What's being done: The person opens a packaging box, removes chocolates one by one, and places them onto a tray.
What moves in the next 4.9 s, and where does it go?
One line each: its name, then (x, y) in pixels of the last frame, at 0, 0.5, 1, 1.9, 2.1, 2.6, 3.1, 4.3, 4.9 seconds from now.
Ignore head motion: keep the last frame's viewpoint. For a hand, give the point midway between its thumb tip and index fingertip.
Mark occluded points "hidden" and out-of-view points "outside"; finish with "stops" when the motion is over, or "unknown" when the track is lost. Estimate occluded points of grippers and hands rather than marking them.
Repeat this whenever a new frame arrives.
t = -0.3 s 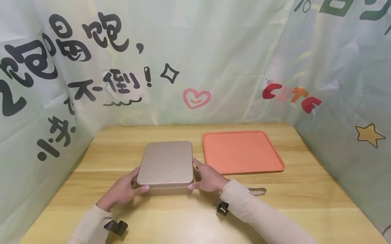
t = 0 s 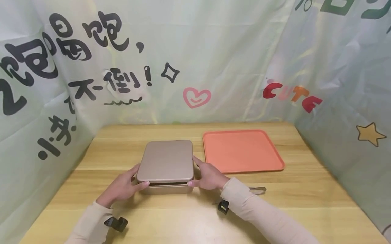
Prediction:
square metal tin lid: (166, 161) (166, 152) (168, 140) (171, 127) (172, 127) (170, 124) (172, 128) (172, 135) (172, 135)
left hand: (149, 172) (148, 160) (148, 146) (153, 130) (154, 131) (154, 123) (160, 126) (140, 157) (137, 167)
right hand: (193, 169) (193, 158) (196, 140) (196, 126) (197, 126) (195, 124) (197, 127) (220, 151) (232, 164)

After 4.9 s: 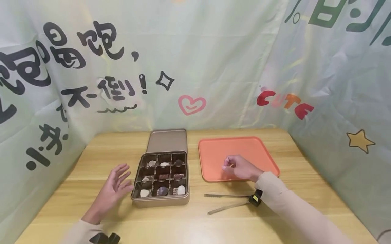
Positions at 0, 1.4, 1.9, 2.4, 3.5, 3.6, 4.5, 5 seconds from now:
metal tongs: (235, 201) (217, 177) (205, 164) (197, 159) (175, 160) (173, 160) (164, 160) (161, 160)
left hand: (131, 175) (142, 189) (146, 191) stops
right hand: (227, 171) (234, 183) (220, 166) (208, 163) (183, 160) (181, 161) (173, 160) (173, 155)

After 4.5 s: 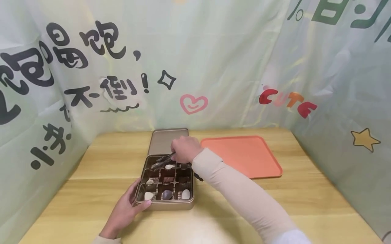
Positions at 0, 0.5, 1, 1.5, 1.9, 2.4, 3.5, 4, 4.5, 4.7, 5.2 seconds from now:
metal tongs: (166, 159) (163, 160) (159, 160) (155, 164) (155, 164) (154, 165) (158, 153) (167, 148) (183, 142) (190, 142) (203, 141)
white heart-shaped chocolate: (156, 166) (156, 166) (156, 166) (156, 166) (156, 166) (154, 167) (154, 160) (160, 152) (174, 147) (180, 146) (192, 145)
right hand: (176, 159) (175, 155) (173, 152) (166, 158) (165, 157) (160, 159) (170, 150) (180, 145) (196, 142) (203, 142) (216, 142)

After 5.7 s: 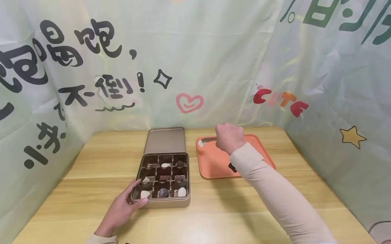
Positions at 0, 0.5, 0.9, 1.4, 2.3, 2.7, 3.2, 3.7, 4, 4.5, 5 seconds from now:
metal tongs: (212, 139) (219, 142) (221, 142) (220, 141) (204, 145) (199, 148) (190, 151) (183, 152) (182, 154) (176, 156) (169, 159)
white heart-shaped chocolate: (201, 143) (208, 145) (211, 147) (216, 146) stops
right hand: (225, 141) (231, 143) (234, 144) (232, 147) (216, 152) (211, 150) (202, 151) (196, 151) (194, 152) (190, 152) (181, 157)

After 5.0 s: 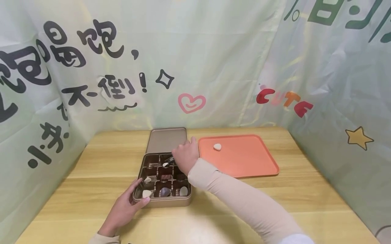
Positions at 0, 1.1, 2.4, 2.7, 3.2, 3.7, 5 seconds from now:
metal tongs: (171, 159) (172, 158) (197, 141) (205, 140) (217, 137) (229, 136) (239, 132)
white oval chocolate: (166, 164) (167, 160) (185, 144) (193, 142) (205, 139) (216, 137) (230, 146)
right hand: (183, 157) (186, 153) (210, 144) (217, 143) (230, 141) (241, 140) (250, 138)

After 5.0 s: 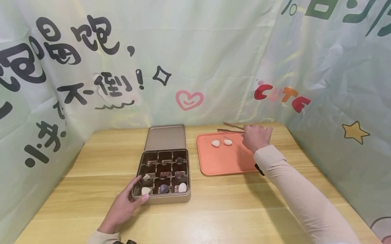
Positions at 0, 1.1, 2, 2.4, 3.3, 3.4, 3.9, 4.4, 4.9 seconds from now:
metal tongs: (237, 129) (204, 139) (190, 147) (185, 153) (184, 152) (185, 151) (188, 146) (198, 142) (208, 141)
dark round chocolate: (180, 160) (180, 160) (180, 160) (180, 160) (178, 157) (178, 155) (180, 150) (189, 145) (200, 144)
right hand: (248, 135) (213, 139) (200, 145) (195, 145) (197, 143) (198, 142) (202, 140) (209, 140) (220, 139)

